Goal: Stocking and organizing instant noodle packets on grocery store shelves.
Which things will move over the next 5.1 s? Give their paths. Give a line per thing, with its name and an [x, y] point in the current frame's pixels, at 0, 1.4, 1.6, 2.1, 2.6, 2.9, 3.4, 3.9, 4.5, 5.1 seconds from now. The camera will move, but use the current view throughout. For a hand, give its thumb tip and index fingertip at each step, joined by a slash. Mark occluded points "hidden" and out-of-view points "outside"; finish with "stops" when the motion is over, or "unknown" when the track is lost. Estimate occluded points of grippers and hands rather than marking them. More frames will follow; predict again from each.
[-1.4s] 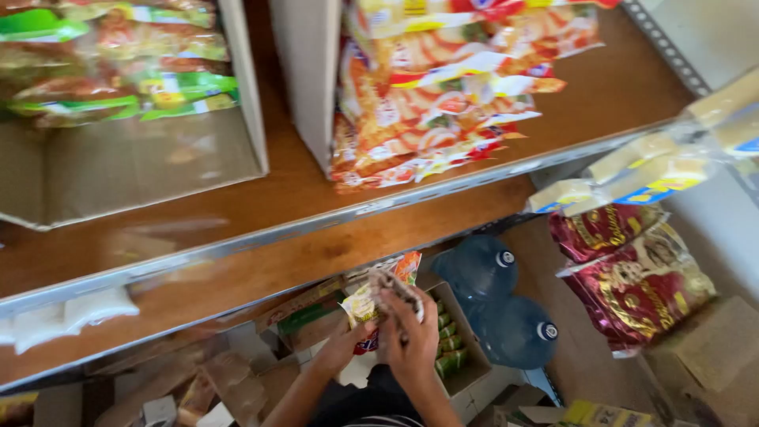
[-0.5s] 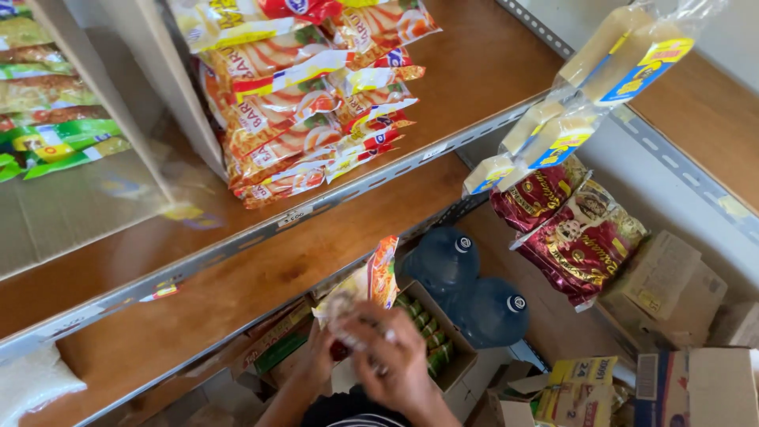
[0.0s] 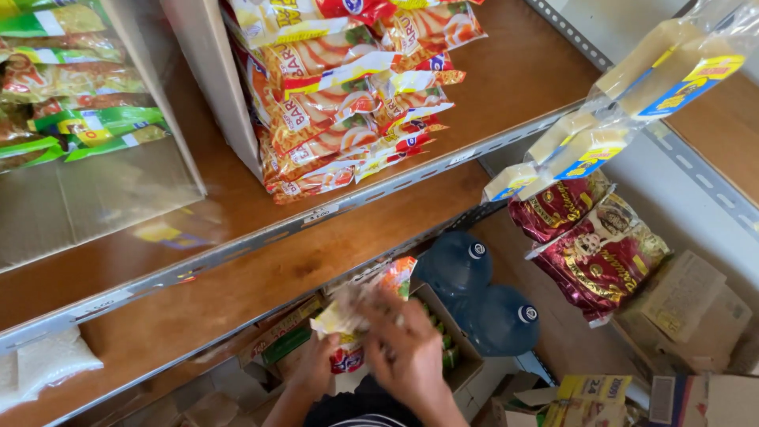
Mie Sedaap instant noodle packet: [356, 318] [359, 290] [363, 290] [384, 290] [399, 341] [372, 295] [377, 286] [378, 294] [370, 290] [345, 320]
checkered wiping cloth: [358, 304] [436, 333] [432, 338] [455, 324] [393, 284] [389, 287] [361, 320] [376, 310] [349, 301] [432, 352]
left hand: [337, 330]/[342, 315] [306, 299]/[317, 282] [303, 294]/[309, 291] [314, 293]/[307, 287] [382, 331]/[395, 341] [342, 305]/[367, 296] [330, 320]/[357, 301] [338, 345]/[359, 341] [319, 337]/[353, 324] [286, 338]/[316, 309]
right hand: [369, 337]/[351, 313] [421, 291]/[416, 281] [428, 297]/[421, 289] [461, 298]/[460, 282] [397, 306]/[394, 294] [383, 305]/[385, 287] [365, 338]/[367, 319] [382, 331]/[377, 313] [348, 325]/[341, 295] [413, 316]/[408, 306]

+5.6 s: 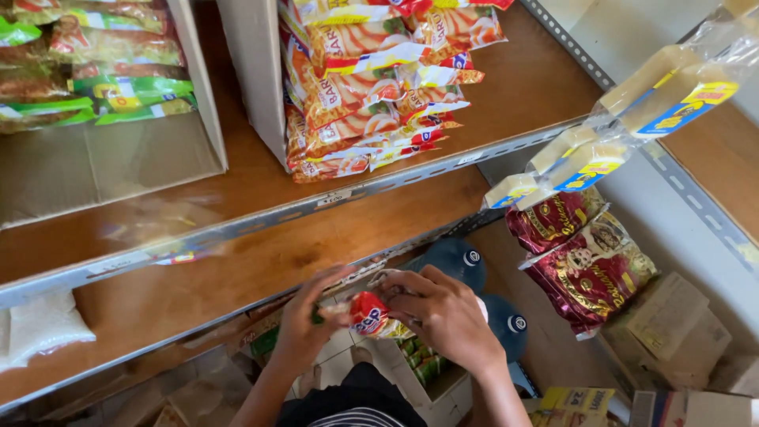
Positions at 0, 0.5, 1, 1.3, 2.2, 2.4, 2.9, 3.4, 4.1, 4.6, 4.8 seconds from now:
Mie Sedaap instant noodle packet: [370, 316] [363, 320] [373, 333] [363, 343] [352, 316] [353, 302] [346, 297] [338, 294] [369, 320] [410, 281] [392, 287]
checkered wiping cloth: [397, 291] [411, 304] [414, 296] [427, 320] [375, 268] [346, 293] [365, 282] [381, 289] [440, 356] [442, 325] [415, 332]
left hand: [334, 304]/[333, 267] [352, 301]/[358, 287] [348, 315]/[348, 313] [325, 329]/[346, 330] [332, 298]/[356, 282] [331, 302]/[342, 275] [314, 277]/[336, 251] [291, 278]/[312, 249] [319, 286]/[349, 263] [386, 306]/[358, 259] [400, 307]/[377, 267]
right hand: [394, 319]/[391, 309] [402, 326]/[403, 310] [421, 316]/[415, 307] [410, 325]/[407, 316] [382, 283]/[383, 267] [349, 321]/[343, 303] [357, 304]/[358, 296] [375, 316]/[372, 296] [427, 328]/[414, 308] [420, 321]/[438, 296] [402, 351]/[411, 316]

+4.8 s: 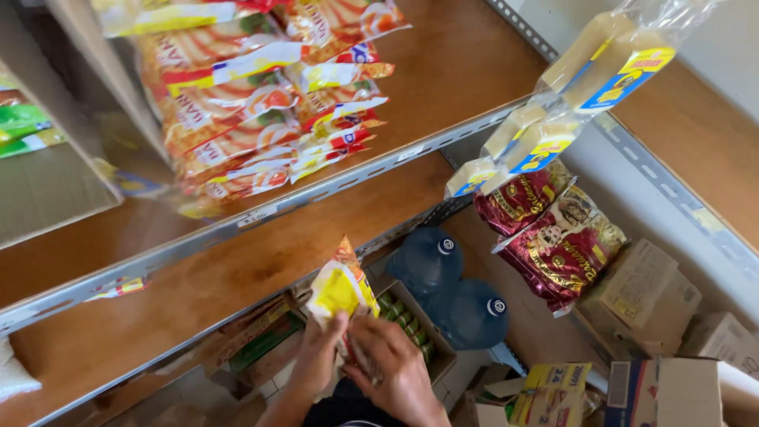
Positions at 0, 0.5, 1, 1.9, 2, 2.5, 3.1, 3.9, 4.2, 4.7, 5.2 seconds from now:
Mie Sedaap instant noodle packet: [343, 297] [374, 314] [417, 278] [473, 318] [460, 314] [445, 309] [462, 308] [492, 312] [484, 315] [474, 289] [457, 276]
checkered wiping cloth: [359, 346] [407, 287] [475, 278] [552, 302] [530, 294] [511, 316] [526, 370] [537, 306] [506, 307] [492, 325] [481, 331]
left hand: [349, 318]/[329, 276] [349, 293]/[384, 284] [393, 267]/[421, 254] [447, 306]/[469, 297] [432, 307]/[456, 296] [418, 309]/[440, 290] [402, 300]/[426, 278] [488, 312]/[478, 285] [483, 356]/[475, 295] [451, 299]/[473, 295] [432, 291]/[462, 281]
right hand: [347, 369]/[353, 331] [402, 304]/[397, 280] [475, 295]/[477, 268] [549, 307]/[552, 283] [530, 316]/[528, 289] [511, 324]/[515, 302] [533, 330]/[527, 325] [535, 295]/[535, 283] [509, 319]/[504, 311] [497, 335]/[493, 322] [473, 346]/[479, 328]

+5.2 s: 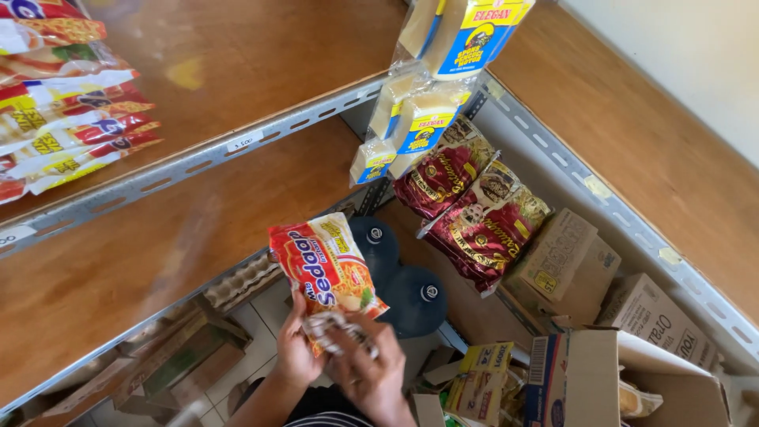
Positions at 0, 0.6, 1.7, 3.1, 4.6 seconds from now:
Mie Sedaap instant noodle packet: [326, 273] [353, 306] [377, 286] [363, 283] [210, 234]
checkered wiping cloth: [338, 332] [387, 267] [390, 359] [396, 357] [268, 318]
left hand: [295, 292]/[333, 278] [336, 322]/[352, 306] [371, 338]/[361, 275] [335, 312]/[318, 254] [136, 289]/[127, 194]
right hand: [333, 350]/[331, 330] [391, 260]/[390, 244] [368, 337]/[379, 305] [397, 327]/[400, 297] [250, 282]/[276, 216]

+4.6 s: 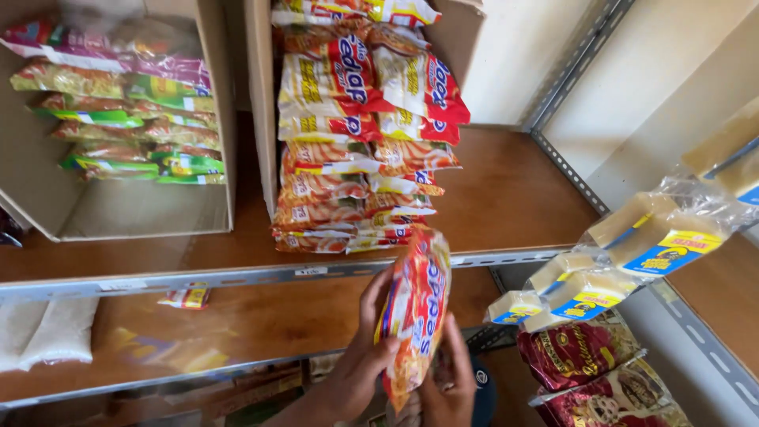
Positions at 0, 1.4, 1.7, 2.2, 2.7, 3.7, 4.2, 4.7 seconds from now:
Mie Sedaap instant noodle packet: [415, 314] [319, 19] [319, 28] [334, 48] [334, 48] hidden hidden hidden
checkered wiping cloth: [417, 401] [396, 109] [468, 195] [472, 259] [451, 308] [314, 407] [327, 412] [340, 417]
Mie Sedaap instant noodle packet: [186, 298] [186, 298] [186, 298] [186, 298] [186, 298] hidden hidden [215, 334]
left hand: [394, 336]/[388, 269] [333, 67]/[345, 30] [351, 75]/[361, 48] [393, 162]/[398, 109] [378, 196]/[365, 139] [232, 332]/[222, 319] [241, 347]/[229, 329] [227, 335]/[213, 320]
right hand: [413, 362]/[450, 318] [364, 84]/[368, 23] [444, 173]/[466, 115] [453, 237]/[472, 189] [442, 283]/[449, 256] [333, 392]/[316, 385] unknown

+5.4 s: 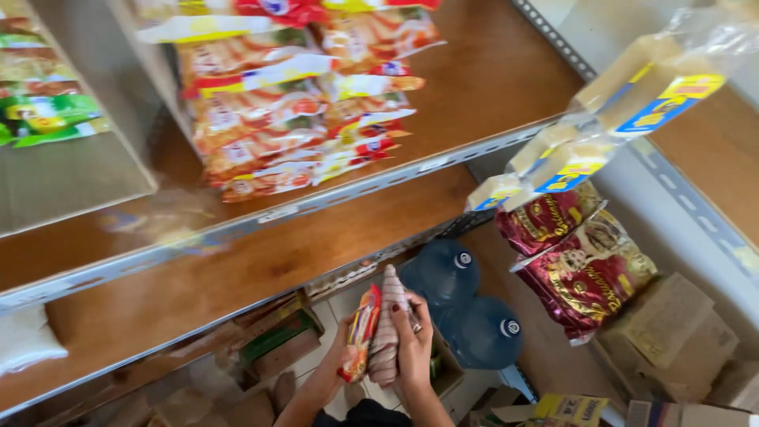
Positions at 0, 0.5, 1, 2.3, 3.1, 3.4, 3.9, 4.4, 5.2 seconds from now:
checkered wiping cloth: [389, 326] [490, 313] [545, 340] [561, 370] [569, 332] [503, 386] [532, 413] [549, 357] [506, 383]
Mie Sedaap instant noodle packet: [361, 333] [450, 336] [474, 310] [548, 352] [512, 341] [481, 313] [488, 329] [542, 323] [510, 341]
left hand: [351, 340]/[358, 311] [449, 347]/[425, 290] [453, 313]/[465, 290] [526, 367]/[522, 319] [473, 340]/[484, 312] [440, 320]/[469, 312] [441, 332]/[462, 308] [461, 304]/[475, 307] [478, 320]/[508, 337]
right hand: [395, 312]/[399, 299] [489, 311]/[498, 292] [532, 352]/[541, 330] [560, 370]/[566, 350] [553, 347]/[558, 327] [506, 398]/[509, 377] [545, 362]/[524, 343] [556, 352]/[555, 347] [511, 391]/[511, 379]

